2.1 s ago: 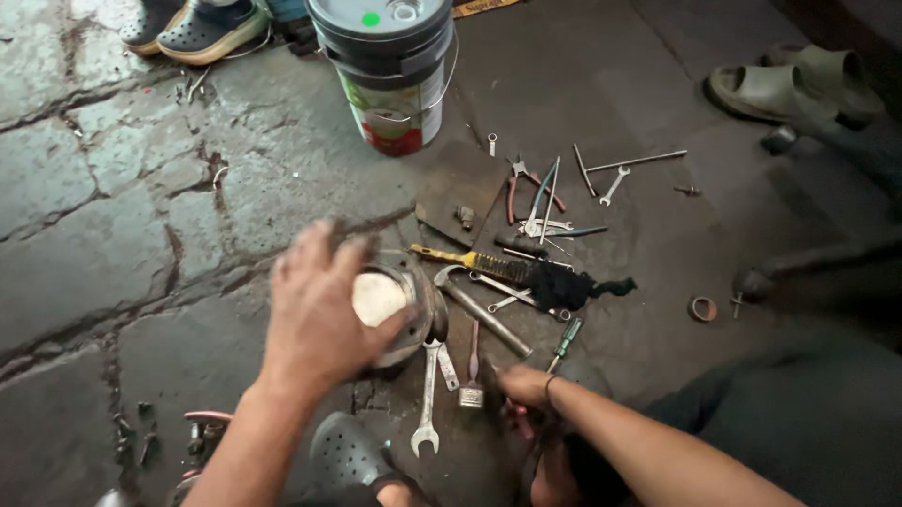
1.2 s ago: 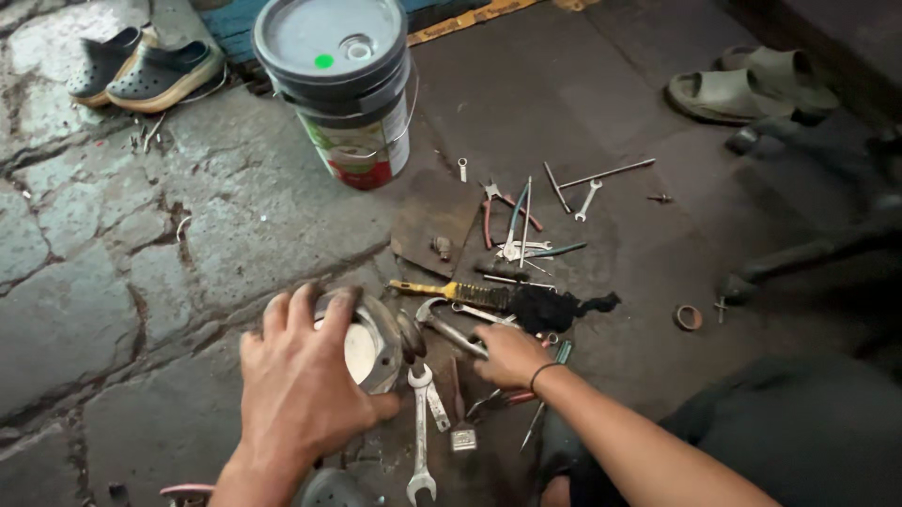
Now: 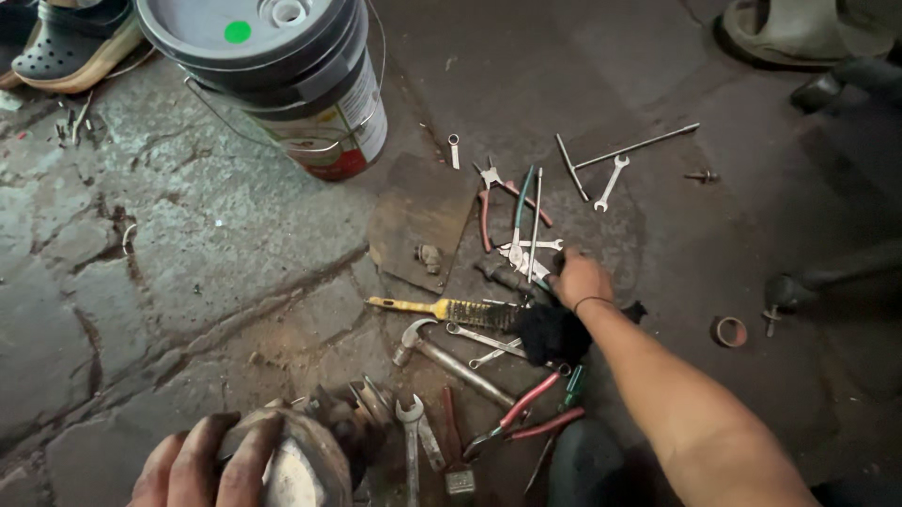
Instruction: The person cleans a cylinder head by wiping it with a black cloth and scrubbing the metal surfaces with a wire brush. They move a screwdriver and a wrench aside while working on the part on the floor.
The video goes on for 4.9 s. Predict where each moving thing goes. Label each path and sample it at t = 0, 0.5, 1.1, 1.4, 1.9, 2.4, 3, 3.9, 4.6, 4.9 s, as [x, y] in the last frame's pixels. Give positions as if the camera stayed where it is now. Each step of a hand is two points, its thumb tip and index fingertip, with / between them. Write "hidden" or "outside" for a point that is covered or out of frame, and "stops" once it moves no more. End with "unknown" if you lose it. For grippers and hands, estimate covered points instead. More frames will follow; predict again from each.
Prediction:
metal cylinder head with round bore: [289, 468] [308, 454] [303, 472] [290, 498] outside outside outside outside outside outside
flat metal scraper blade: hidden [550, 280] [559, 254] [445, 273] [368, 495] outside [338, 488] [339, 478] outside [354, 505]
pliers with teal handles: [519, 251] outside stops
left hand: [271, 466]/[265, 419] [302, 457]/[284, 389] outside/[281, 385] outside/[260, 408] outside/[216, 447] outside/[181, 453] outside/[197, 451] outside/[205, 458] outside/[193, 454] outside/[191, 453]
right hand: [551, 278]/[568, 257] [549, 281]/[565, 273] [556, 269]/[567, 269] [474, 292]/[459, 284] outside/[360, 448] outside/[329, 487] outside/[339, 460] outside/[342, 453] outside/[345, 482] outside/[344, 468]

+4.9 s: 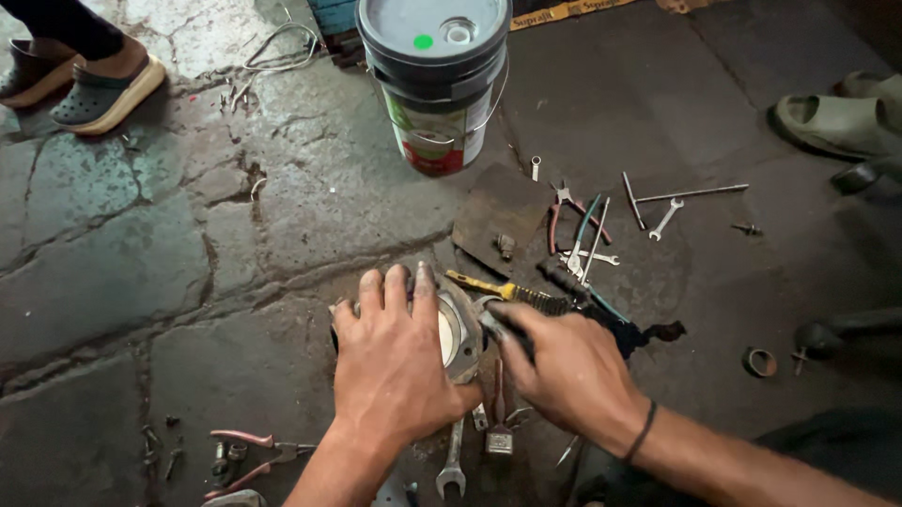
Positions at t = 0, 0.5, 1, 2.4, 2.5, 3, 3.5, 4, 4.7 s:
metal cylinder head with round bore: [440, 334] [439, 332] [428, 340] [442, 332] [442, 331] [441, 332] [442, 337] [413, 337] [410, 338]
flat metal scraper blade: [498, 327] [494, 321] [477, 336] [531, 285] [517, 289] [491, 326] [489, 312] [515, 301] [452, 317]
left hand: [476, 388]/[418, 260] [472, 389]/[419, 259] [468, 389]/[407, 264] [484, 385]/[430, 255] [478, 388]/[429, 256] [471, 382]/[424, 250] [478, 381]/[424, 253] [359, 292]/[345, 280] [361, 319]/[368, 298]
right hand: [503, 340]/[491, 307] [499, 337]/[489, 306] [481, 350]/[482, 326] [535, 299]/[523, 261] [519, 306]/[521, 284] [488, 343]/[486, 314] [498, 334]/[507, 312] [535, 318]/[544, 297] [480, 319]/[476, 286]

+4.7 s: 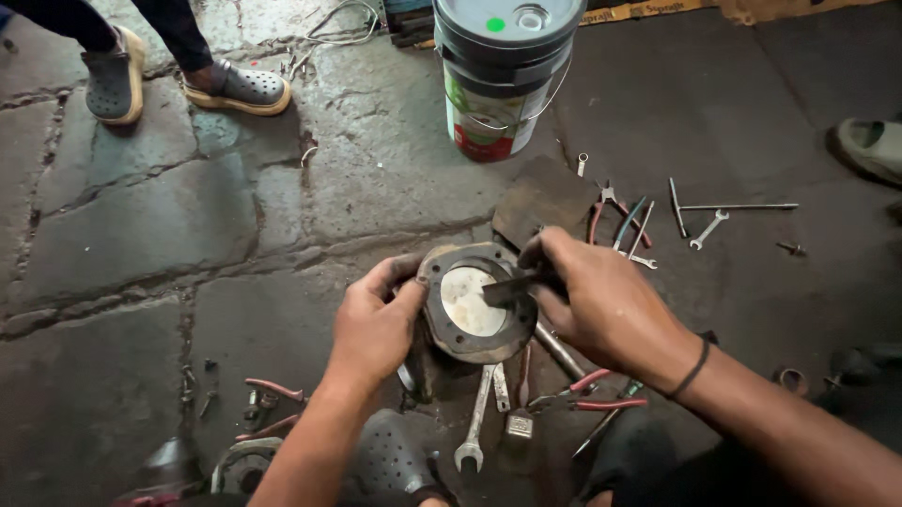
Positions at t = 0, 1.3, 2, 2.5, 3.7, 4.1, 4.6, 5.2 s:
metal cylinder head with round bore: [474, 303] [472, 305] [500, 306] [500, 306] [467, 311] [468, 311] [466, 316] [463, 318]
flat metal scraper blade: [513, 289] [487, 298] [566, 242] [578, 242] [471, 240] [473, 245] [465, 265] [463, 247]
left hand: [422, 282]/[427, 263] [423, 286]/[429, 269] [525, 302]/[516, 286] [421, 251]/[430, 265] [413, 371]/[403, 277] [424, 372]/[403, 267] [419, 354]/[407, 274] [416, 353]/[406, 282]
right hand: [542, 293]/[540, 261] [486, 278]/[481, 259] [588, 224]/[576, 231] [589, 229]/[566, 231] [465, 234]/[454, 230] [461, 258]/[459, 244] [454, 281]/[444, 257] [451, 273]/[429, 229]

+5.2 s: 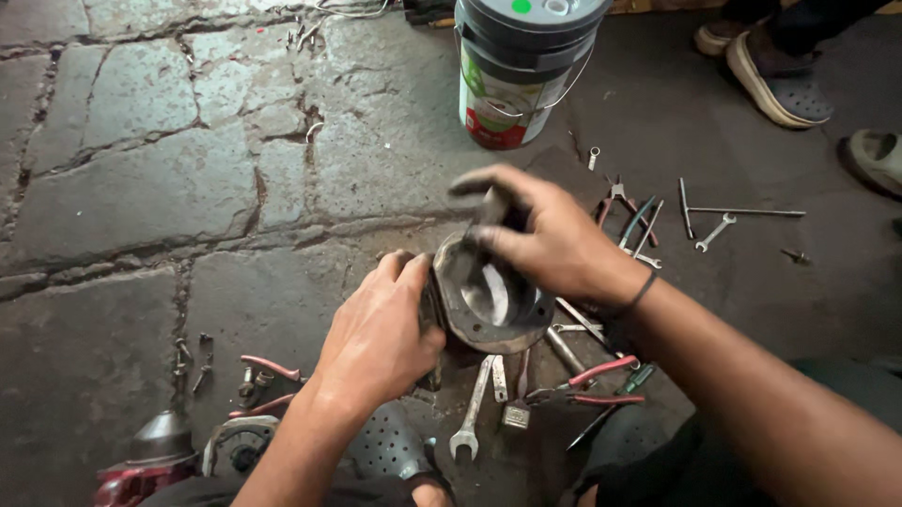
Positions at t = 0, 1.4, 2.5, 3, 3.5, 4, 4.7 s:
flat metal scraper blade: [486, 225] [484, 269] [484, 251] [492, 223] [489, 221] [495, 227] [491, 275]
left hand: [430, 331]/[423, 259] [427, 326]/[419, 263] [428, 332]/[418, 260] [428, 328]/[418, 261] [426, 329]/[416, 263] [429, 325]/[419, 258] [415, 308]/[417, 239]
right hand: [472, 251]/[452, 205] [488, 293]/[460, 264] [477, 272]/[472, 253] [485, 237]/[473, 218] [491, 215]/[488, 198] [486, 247]/[477, 228] [493, 291]/[483, 268]

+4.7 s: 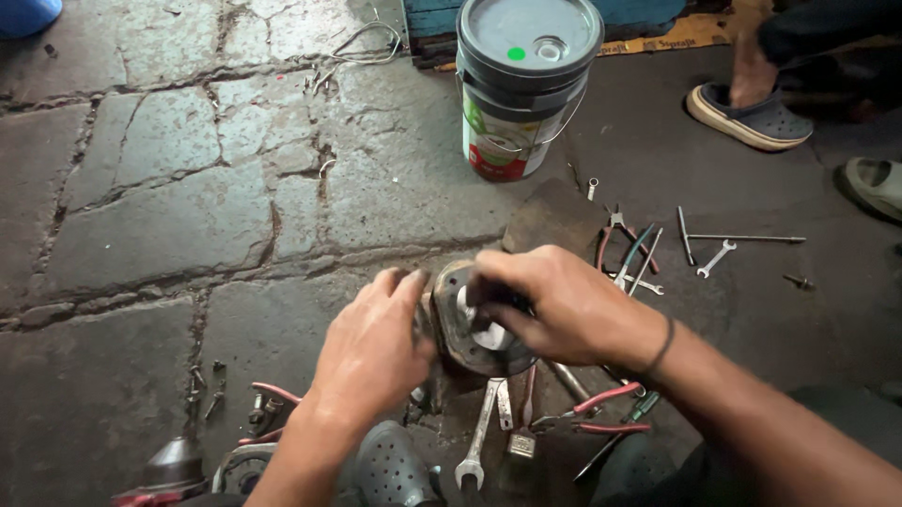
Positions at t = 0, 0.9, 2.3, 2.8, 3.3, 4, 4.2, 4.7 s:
flat metal scraper blade: [486, 303] [571, 258] [491, 249] [483, 252] [475, 270] [475, 268] [488, 270] [486, 314]
left hand: [417, 335]/[418, 270] [457, 303]/[439, 300] [477, 389]/[421, 262] stops
right hand: [488, 318]/[479, 296] [587, 252]/[581, 231] [490, 244]/[493, 211] [488, 248]/[482, 210] [475, 272]/[458, 229] [474, 280]/[457, 239] [491, 273]/[472, 237] [495, 303]/[493, 289]

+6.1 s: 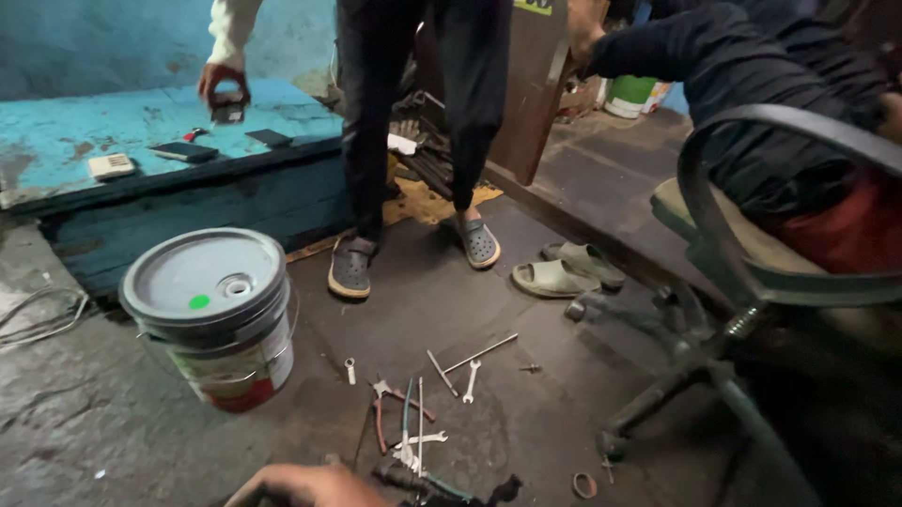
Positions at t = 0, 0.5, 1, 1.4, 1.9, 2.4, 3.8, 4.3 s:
flat metal scraper blade: hidden outside outside [317, 394] outside outside outside outside
right hand: outside outside outside [283, 430]/[280, 415] outside outside outside outside

